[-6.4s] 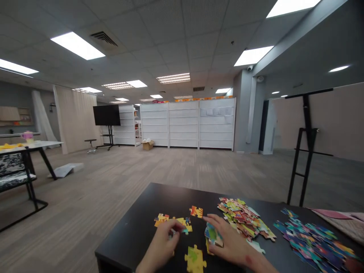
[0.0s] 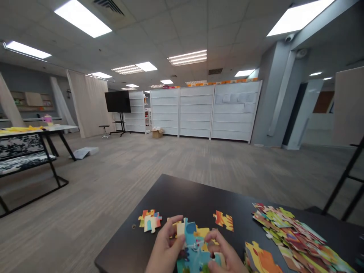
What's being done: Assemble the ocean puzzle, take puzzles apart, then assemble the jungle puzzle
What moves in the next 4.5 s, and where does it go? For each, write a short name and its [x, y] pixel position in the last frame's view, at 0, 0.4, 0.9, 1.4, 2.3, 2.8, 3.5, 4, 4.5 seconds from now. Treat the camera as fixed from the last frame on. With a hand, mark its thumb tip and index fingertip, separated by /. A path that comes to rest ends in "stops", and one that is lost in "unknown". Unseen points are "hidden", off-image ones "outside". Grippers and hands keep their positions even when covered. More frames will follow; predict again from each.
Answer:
blue and cream elephant puzzle piece: [187, 232] [188, 230] [189, 231] [189, 231] [178, 231] [184, 236] [184, 236] [178, 231] [184, 246]
blue, green and cream puzzle piece: hidden [201, 261] [202, 261] [203, 261] [205, 250] [206, 245] [206, 245] [205, 244] [208, 261]
left hand: [186, 232]/[184, 219] [187, 229]/[185, 221] [189, 230]/[186, 222] [194, 239]/[186, 221] [179, 229]/[177, 220] [182, 234]/[180, 224] [181, 233]/[179, 224] [181, 231]/[173, 215] [182, 246]/[187, 230]

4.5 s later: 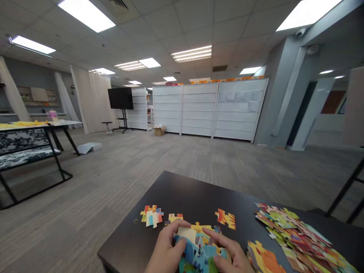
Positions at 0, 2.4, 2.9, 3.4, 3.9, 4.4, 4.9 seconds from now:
blue and cream elephant puzzle piece: [186, 242] [173, 215] [191, 235] [188, 231] [191, 230] [189, 228] [184, 232]
blue, green and cream puzzle piece: [209, 258] hidden [220, 263] [212, 258] [211, 254] [217, 242] [213, 244]
light blue and yellow puzzle piece: hidden [184, 240] [198, 267] [193, 257] [195, 257] [195, 256] [191, 264]
left hand: [184, 242]/[189, 227] [182, 229]/[177, 208] [196, 257]/[197, 228] [193, 246]/[192, 225] [197, 246]/[193, 223] [194, 239]/[192, 228] [187, 241]/[182, 214]

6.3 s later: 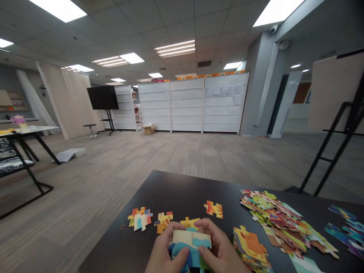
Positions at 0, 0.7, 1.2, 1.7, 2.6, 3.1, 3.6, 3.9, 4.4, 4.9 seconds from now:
blue and cream elephant puzzle piece: [181, 244] [181, 243] [181, 244] [182, 243] [180, 189] [174, 193] [177, 195] stops
blue, green and cream puzzle piece: [201, 246] [201, 247] [201, 247] [201, 247] [193, 189] [184, 193] [188, 194] stops
cream, teal and red puzzle piece: [142, 221] [142, 221] [142, 221] [142, 221] [142, 221] [142, 221] [142, 220] [147, 218] [164, 196] [165, 195]
light blue and yellow puzzle piece: hidden hidden hidden hidden [135, 243] [86, 253] [94, 249] [89, 250] [89, 252] [95, 251]
left hand: [190, 248]/[185, 234] [190, 248]/[185, 234] [190, 248]/[184, 233] [191, 259]/[184, 235] [142, 212]/[140, 201] [98, 212]/[102, 202] [104, 213]/[107, 203] [99, 214]/[103, 204] [99, 215]/[103, 205] [103, 215]/[109, 206]
right hand: [197, 248]/[193, 229] [198, 246]/[193, 228] [197, 248]/[193, 231] [198, 252]/[193, 233] [185, 191]/[184, 187] [177, 190]/[178, 188] [151, 217]/[147, 206] [147, 216]/[143, 203] [161, 188]/[163, 188] [163, 187]/[165, 190]

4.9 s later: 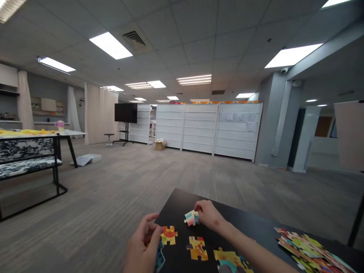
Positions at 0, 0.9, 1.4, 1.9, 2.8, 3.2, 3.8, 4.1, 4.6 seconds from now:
light blue and yellow puzzle piece: [160, 257] [164, 255] [161, 257] [169, 263] outside stops
yellow puzzle piece with red lion mane: [168, 235] [168, 235] [168, 235] [169, 235] [171, 234] [170, 234] [239, 270] outside outside
orange and yellow lion puzzle piece: hidden hidden hidden hidden outside [298, 261] outside outside outside
right hand: [192, 209]/[193, 212] [195, 224]/[190, 220] [201, 225]/[193, 223] [240, 256]/[229, 256] outside outside/[293, 258] outside/[285, 267] outside/[274, 263] outside/[264, 269]

